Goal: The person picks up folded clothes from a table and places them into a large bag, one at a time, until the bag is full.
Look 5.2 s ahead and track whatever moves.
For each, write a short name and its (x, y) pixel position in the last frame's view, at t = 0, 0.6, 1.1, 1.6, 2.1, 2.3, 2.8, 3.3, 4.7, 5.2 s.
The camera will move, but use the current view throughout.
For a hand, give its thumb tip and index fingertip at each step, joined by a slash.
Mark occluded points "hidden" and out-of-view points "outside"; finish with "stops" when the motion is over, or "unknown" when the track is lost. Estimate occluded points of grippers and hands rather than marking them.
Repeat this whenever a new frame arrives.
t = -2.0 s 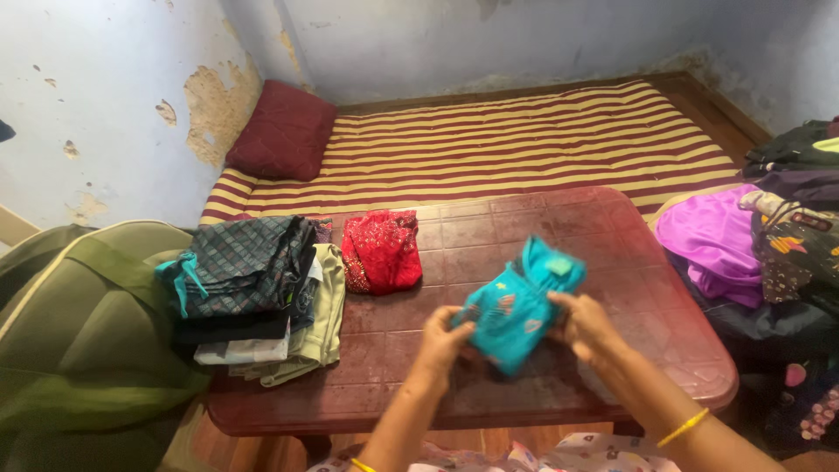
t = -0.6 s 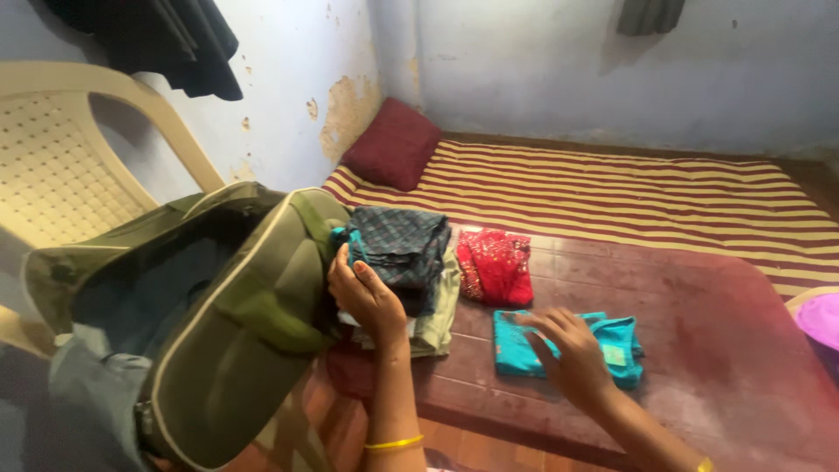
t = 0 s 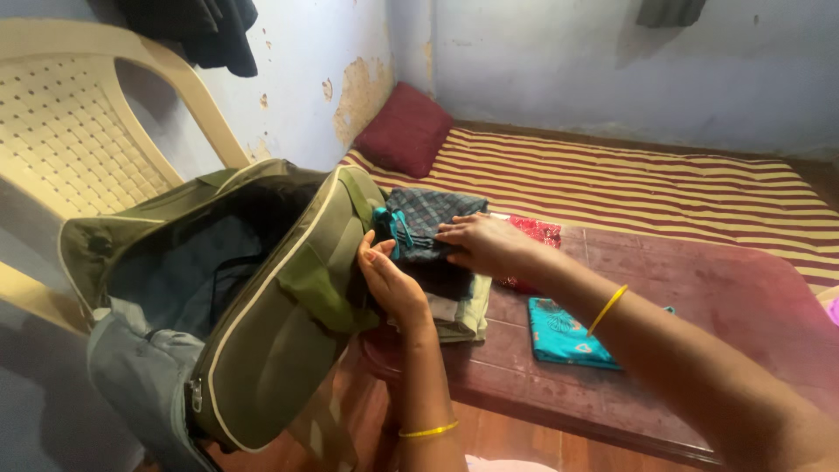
dark plaid drawstring shorts: (430, 220) (487, 181) (788, 289) (755, 364) (767, 348) (764, 353) (778, 334) (794, 325) (789, 315) (827, 308)
left hand: (368, 251)/(372, 233) (393, 248)/(380, 230) (537, 265)/(528, 243) (611, 351)/(609, 316) (619, 375)/(620, 331) (620, 376)/(624, 333) (622, 377)/(627, 336) (621, 377)/(625, 336) stops
right hand: (453, 261)/(436, 234) (542, 140)/(540, 135) (834, 299)/(822, 293) (786, 374)/(778, 361) (728, 373)/(734, 333) (748, 365)/(744, 352) (786, 340)/(790, 329) (726, 392)/(723, 375) (746, 364)/(719, 316) (820, 322)/(813, 296)

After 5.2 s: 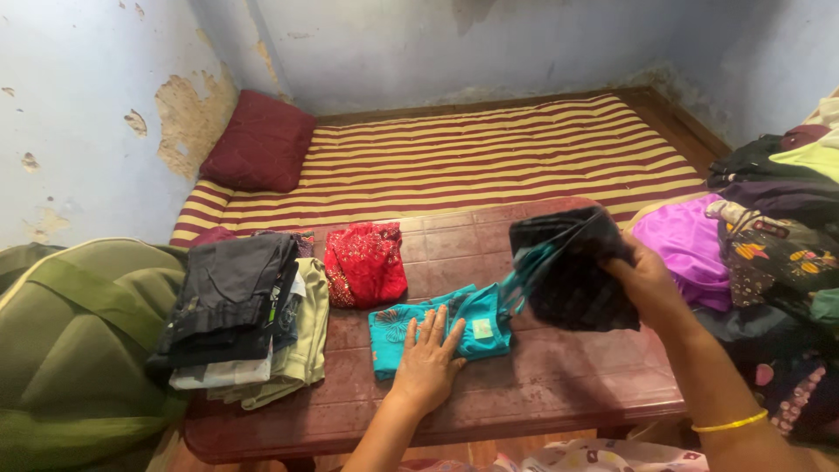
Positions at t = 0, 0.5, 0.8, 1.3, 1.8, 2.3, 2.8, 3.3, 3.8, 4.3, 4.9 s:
turquoise printed top: (440, 332) (440, 332) (440, 332) (440, 332) (440, 332) (440, 332) (437, 331) (458, 368) (494, 322) (519, 313) (477, 339)
dark plaid drawstring shorts: (574, 269) (562, 305) (565, 303) (552, 305) (598, 315) stops
left hand: (463, 362)/(460, 320) (464, 361)/(460, 320) (464, 361)/(461, 319) (465, 360)/(461, 319) (466, 359)/(462, 318) (379, 324)/(364, 323) (391, 322)/(380, 328) (426, 355)/(436, 340) (415, 315)/(454, 311) (480, 353)/(485, 330) (437, 313)/(477, 296)
right hand: (602, 260)/(594, 238) (575, 294)/(578, 281) (548, 333)/(551, 304) (562, 341)/(551, 316) (551, 292)/(537, 262) (526, 313)/(523, 288) (487, 355)/(476, 325) (483, 385)/(458, 308) (517, 295)/(505, 287) (573, 269)/(553, 261) (483, 408)/(458, 394)

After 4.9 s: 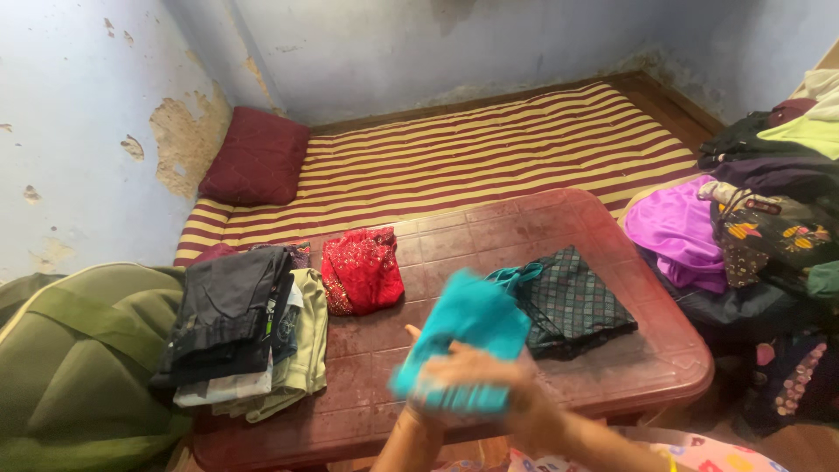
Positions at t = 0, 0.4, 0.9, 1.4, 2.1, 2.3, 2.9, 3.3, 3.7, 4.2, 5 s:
turquoise printed top: (465, 338) (453, 354) (468, 355) (460, 342) (476, 375) (485, 370) (562, 286) (543, 298) (549, 289) stops
left hand: (426, 315)/(467, 296) (407, 324)/(446, 292) (439, 358)/(452, 307) (442, 343)/(448, 315) (449, 383)/(466, 321) (468, 367)/(456, 308) (474, 352)/(474, 326) (481, 358)/(477, 327) (529, 394)/(530, 345) (411, 316)/(392, 282) (370, 293)/(372, 279)
right hand: (474, 407)/(448, 394) (463, 399)/(442, 381) (486, 334)/(497, 331) (469, 352)/(465, 325) (484, 350)/(476, 320) (490, 357)/(481, 345) (574, 277)/(566, 278) (553, 285)/(559, 253) (528, 311)/(523, 279) stops

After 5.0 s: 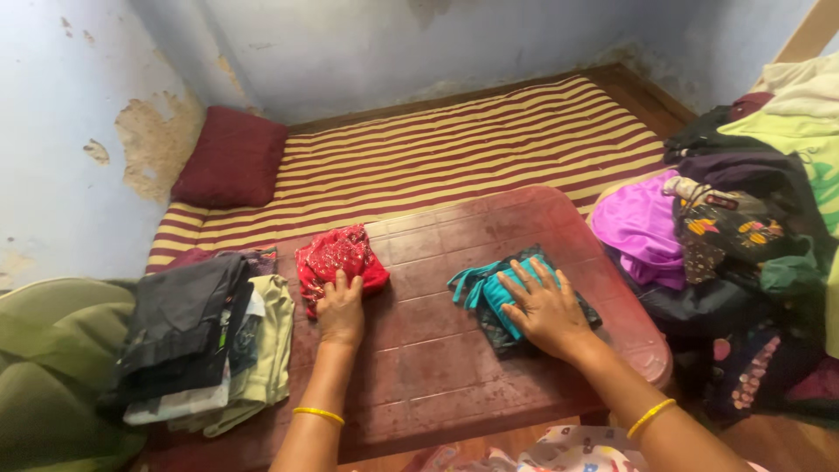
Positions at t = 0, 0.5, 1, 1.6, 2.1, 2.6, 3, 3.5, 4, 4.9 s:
red sequined garment: (341, 267) (419, 257) (420, 252) (420, 252) (418, 257) (514, 226) (523, 222) stops
charcoal folded trousers: (181, 323) (181, 323) (181, 323) (181, 323) (181, 323) (181, 323) (181, 323) (181, 323) (173, 312) (187, 265)
left hand: (352, 293)/(355, 279) (464, 258)/(459, 238) (392, 353)/(377, 316) (381, 350)/(374, 323) (378, 349)/(374, 328) (374, 352)/(368, 331) (374, 352)/(368, 329) (363, 344)/(361, 332) (343, 329)/(342, 321) (254, 322)/(288, 302)
right hand: (505, 310)/(502, 276) (504, 326)/(505, 283) (514, 334)/(504, 291) (465, 256)/(486, 240) (450, 247)/(457, 234) (549, 204)/(556, 195) (532, 222)/(530, 216) (404, 265)/(403, 254) (196, 369)/(177, 327) (228, 261)/(209, 242)

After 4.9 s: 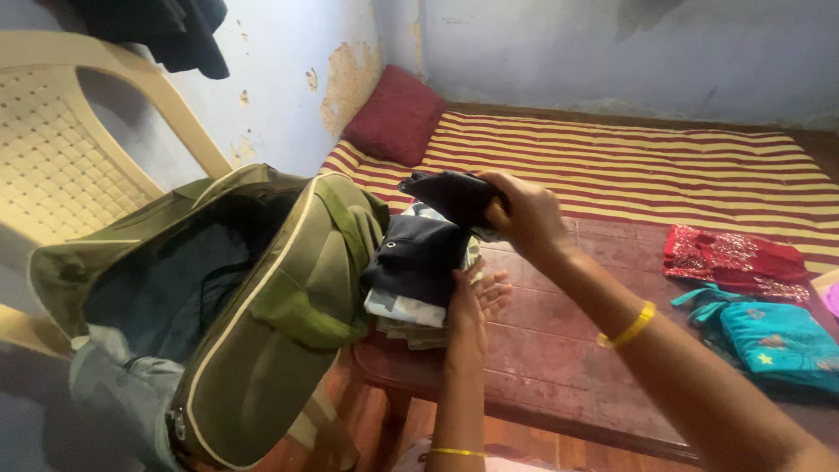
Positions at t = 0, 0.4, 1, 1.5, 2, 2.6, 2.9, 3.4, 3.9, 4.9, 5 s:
charcoal folded trousers: (452, 198) (506, 285) (652, 286) (648, 302) stops
navy garment with metal button: (418, 260) (418, 260) (418, 260) (418, 260) (418, 260) (411, 244) (446, 227) (499, 319) (578, 335) (643, 293) (643, 293)
left hand: (458, 269)/(483, 262) (459, 277)/(491, 257) (513, 279)/(551, 270) (525, 289)/(526, 283) (484, 283)/(489, 276) (476, 284)/(482, 274) (459, 282)/(487, 270) (486, 292)/(513, 279) (546, 299)/(568, 295) (510, 297)/(508, 289) (507, 298)/(503, 291)
right hand: (492, 205)/(483, 182) (567, 316)/(589, 280) (675, 317)/(676, 300) (627, 334)/(616, 335) (502, 302)/(497, 288) (417, 261)/(398, 245) (484, 222)/(466, 206) (574, 349)/(571, 322) (613, 347)/(596, 338) (591, 338)/(593, 322) (554, 333)/(552, 314)

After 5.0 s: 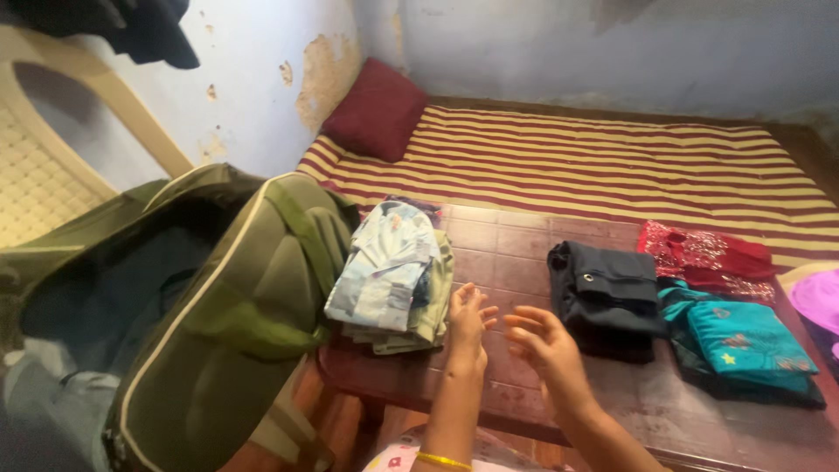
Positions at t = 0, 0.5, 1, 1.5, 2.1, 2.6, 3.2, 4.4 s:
pale blue patterned shirt: (384, 265) (384, 265) (394, 232) (498, 303) (600, 302) (672, 183) (623, 280) (623, 280)
blue denim jeans: (422, 286) (422, 286) (422, 286) (422, 286) (422, 286) (422, 286) (422, 286) (396, 254)
left hand: (477, 295)/(473, 287) (471, 292)/(471, 285) (457, 286)/(476, 276) (461, 290)/(483, 279) (522, 297)/(539, 295) (534, 308)/(546, 306) (466, 274)/(467, 258) (376, 274)/(360, 261)
right hand: (518, 329)/(517, 310) (378, 330)/(354, 294) (405, 246)/(396, 227) (551, 353)/(576, 318) (640, 325)/(640, 298) (713, 212)/(709, 190) (624, 343)/(601, 340) (393, 294)/(407, 245)

